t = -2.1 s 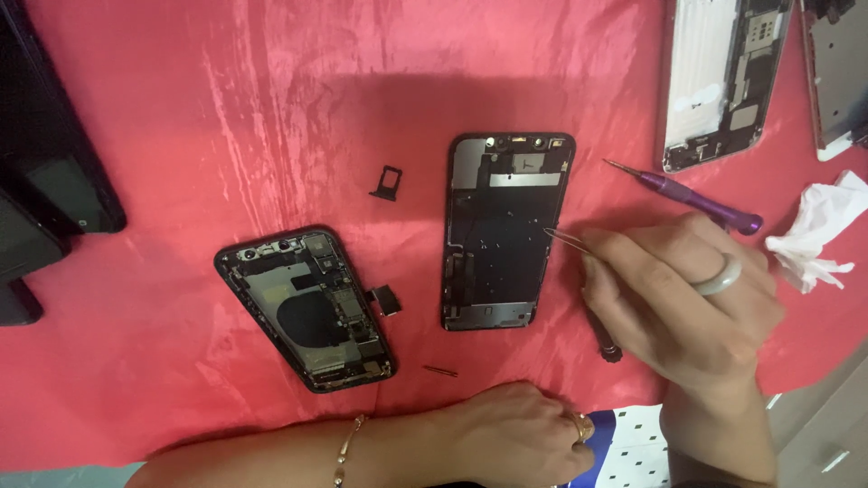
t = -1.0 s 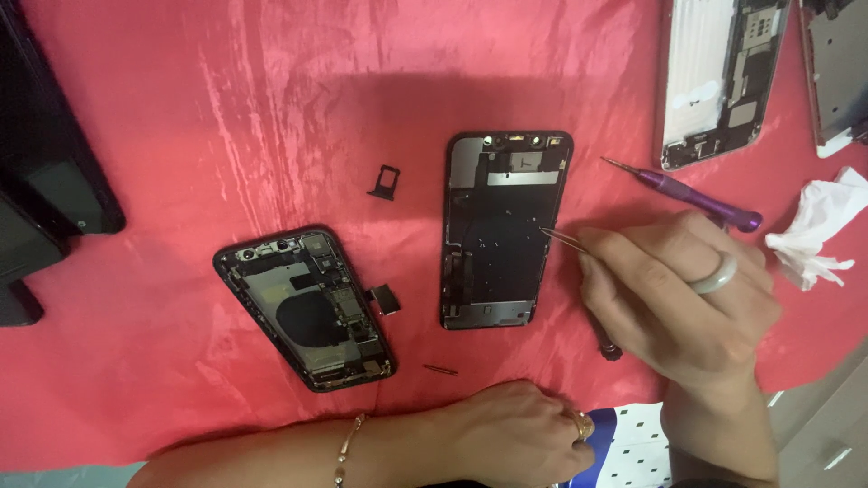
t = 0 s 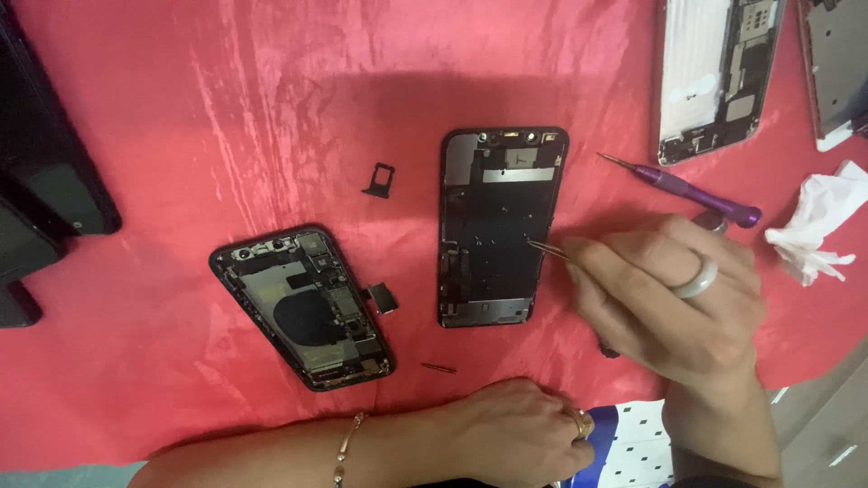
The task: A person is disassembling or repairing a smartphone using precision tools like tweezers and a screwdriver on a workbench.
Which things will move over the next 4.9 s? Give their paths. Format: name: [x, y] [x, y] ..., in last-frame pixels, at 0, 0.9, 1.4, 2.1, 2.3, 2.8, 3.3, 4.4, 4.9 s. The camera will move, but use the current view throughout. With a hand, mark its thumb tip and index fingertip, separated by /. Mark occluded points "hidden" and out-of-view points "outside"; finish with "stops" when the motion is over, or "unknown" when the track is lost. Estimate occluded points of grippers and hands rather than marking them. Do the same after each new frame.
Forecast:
left hand: [564, 468]/[556, 454] [559, 455]/[552, 452] [563, 457]/[563, 451] [553, 451]/[555, 449] [551, 450]/[551, 449] [552, 453]/[557, 449] [549, 445]/[550, 448] [556, 459]/[558, 450] [552, 453]/[551, 451]
right hand: [575, 234]/[580, 251] [576, 238]/[576, 242] [569, 245]/[566, 244] [565, 243]/[568, 239] [567, 241]/[570, 240] [567, 238]/[566, 239] [573, 242]/[572, 243] [584, 252]/[584, 245] [573, 265]/[578, 253]

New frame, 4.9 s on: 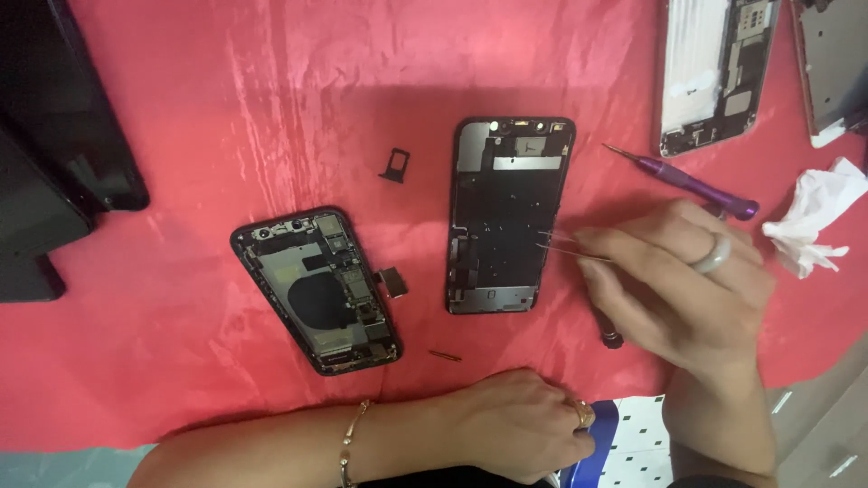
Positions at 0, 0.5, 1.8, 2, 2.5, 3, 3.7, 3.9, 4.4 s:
metal tweezers: [567, 245] [578, 254] [557, 225] stops
left hand: [554, 443]/[553, 441] [567, 463]/[568, 453] [573, 441]/[564, 437] [575, 446]/[565, 437] [567, 449]/[559, 438] [569, 453]/[554, 440] [573, 446]/[562, 436] [578, 428]/[571, 423] [582, 410]/[579, 407]
right hand: [578, 246]/[583, 235] [590, 253]/[594, 242] [584, 218]/[579, 213] [586, 207]/[578, 210] [591, 207]/[576, 211] [584, 206]/[576, 210] [580, 205]/[575, 209] stops

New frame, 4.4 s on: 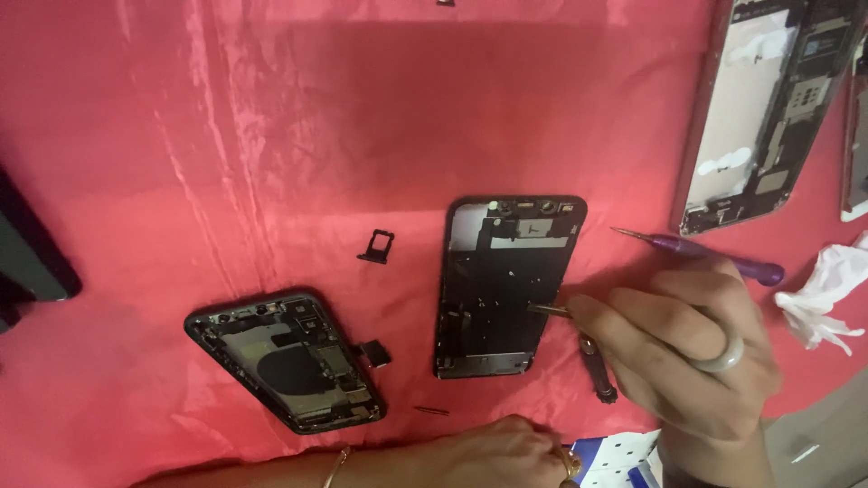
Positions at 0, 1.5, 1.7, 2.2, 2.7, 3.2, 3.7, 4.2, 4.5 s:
metal tweezers: [555, 310] [554, 317] [556, 323] [638, 400] [638, 424] [626, 468] [618, 476] [607, 451] outside
left hand: [571, 465]/[567, 458] outside outside outside outside outside outside outside outside
right hand: [587, 291]/[581, 292] [581, 309]/[579, 308] [586, 324]/[584, 313] [660, 401]/[658, 373] [643, 429]/[637, 400] [627, 441]/[612, 421] [626, 449]/[609, 421] [630, 450]/[644, 433] [615, 446]/[639, 439]

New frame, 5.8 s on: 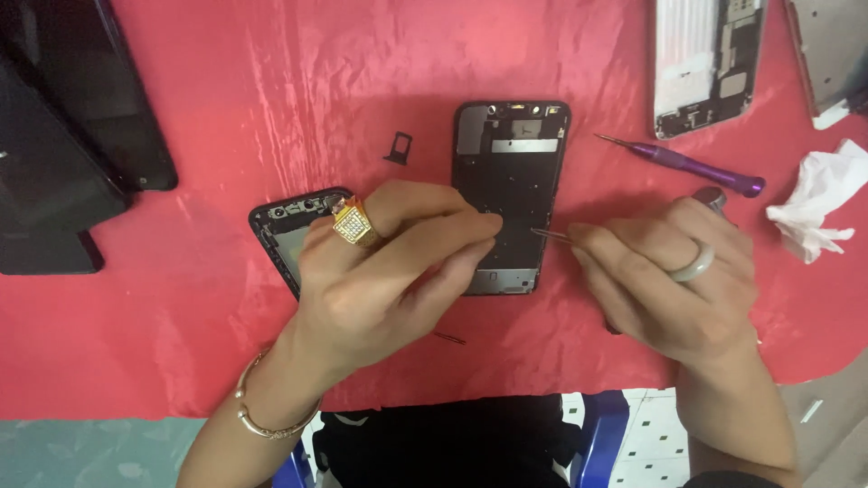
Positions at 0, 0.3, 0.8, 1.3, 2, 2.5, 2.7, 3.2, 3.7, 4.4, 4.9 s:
metal tweezers: [559, 237] [550, 228] [551, 227] [552, 229] [565, 231] [576, 224] [576, 200] [549, 173] [541, 174] [556, 194] [568, 217]
left hand: [482, 222]/[488, 222] [471, 216]/[482, 214] [480, 225]/[483, 217] [501, 222]/[525, 224] [505, 230]/[530, 223] [484, 213]/[513, 211] [461, 199]/[479, 191] [458, 189]/[465, 168] [453, 182]/[462, 167] [465, 193]/[476, 185] [534, 245]/[531, 225]
right hand: [578, 233]/[583, 231] [567, 222]/[577, 229] [561, 219]/[571, 223] [564, 221]/[567, 223] [579, 222]/[583, 225] [589, 219]/[593, 211] [591, 196]/[596, 186] [564, 166]/[572, 162] [557, 166]/[566, 167] [573, 183]/[584, 189] [587, 214]/[594, 217]

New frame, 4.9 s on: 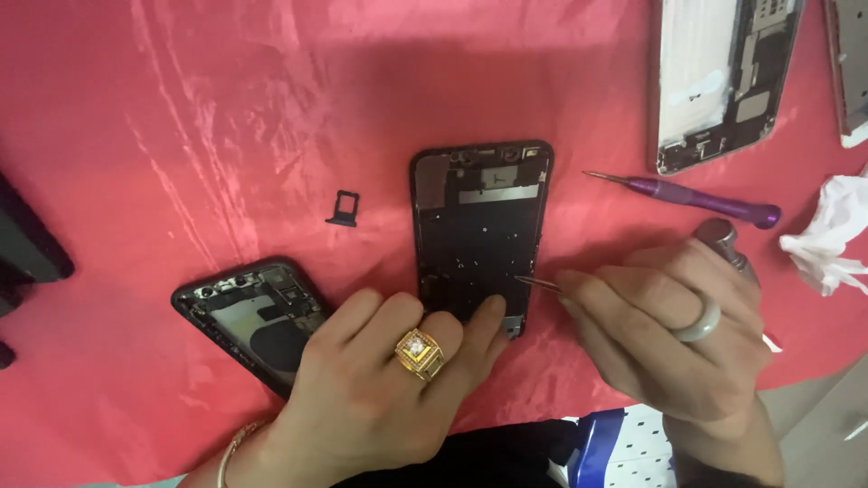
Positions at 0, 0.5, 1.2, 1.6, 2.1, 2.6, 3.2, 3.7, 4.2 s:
metal tweezers: [544, 283] [545, 279] [549, 285] [554, 290] [547, 286] [544, 279] [560, 334] [558, 352] [538, 304]
left hand: [504, 325]/[498, 300] [468, 329]/[519, 285] [472, 309]/[506, 274] [479, 294]/[500, 274] [475, 296]/[488, 283] [471, 311]/[499, 282] [499, 328]/[489, 307] [490, 375]/[472, 341] [430, 286]/[447, 303]
right hand: [566, 282]/[575, 282] [569, 265]/[583, 278] [571, 270]/[590, 281] [573, 275]/[584, 281] [569, 268]/[575, 283] [565, 269]/[575, 269] [580, 327]/[590, 315] [574, 349]/[592, 329] [565, 283]/[566, 300]

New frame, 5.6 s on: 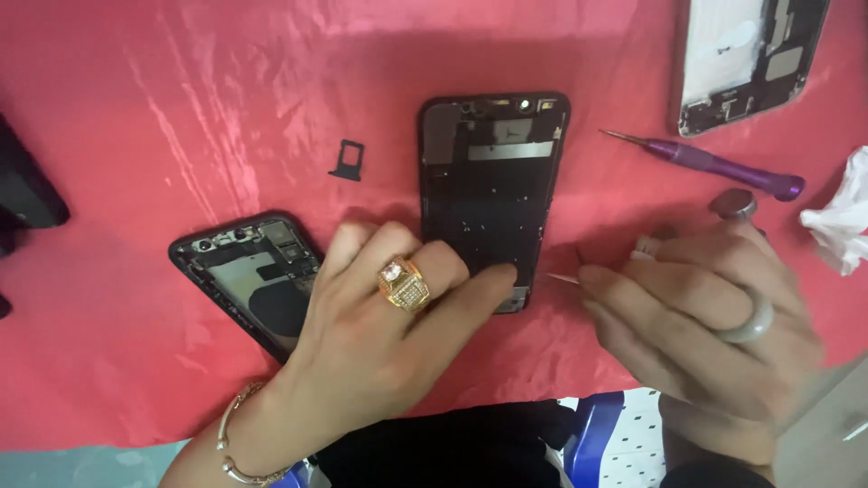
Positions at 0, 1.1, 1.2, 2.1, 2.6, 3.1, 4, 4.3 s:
metal tweezers: [571, 281] [561, 271] [549, 277] [524, 273] [541, 273] [541, 290] [551, 280] [543, 278]
left hand: [489, 268]/[506, 266] [482, 248]/[502, 257] [489, 251]/[493, 249] [457, 249]/[455, 248] [457, 254]/[454, 253] [465, 260]/[503, 258] [445, 230]/[469, 249] [435, 226]/[458, 247]
right hand: [585, 281]/[596, 274] [569, 276]/[582, 271] [571, 277]/[574, 272] [548, 266]/[563, 279] [561, 282]/[571, 271] [561, 288]/[569, 285] [579, 263]/[577, 278] [564, 267]/[573, 281]

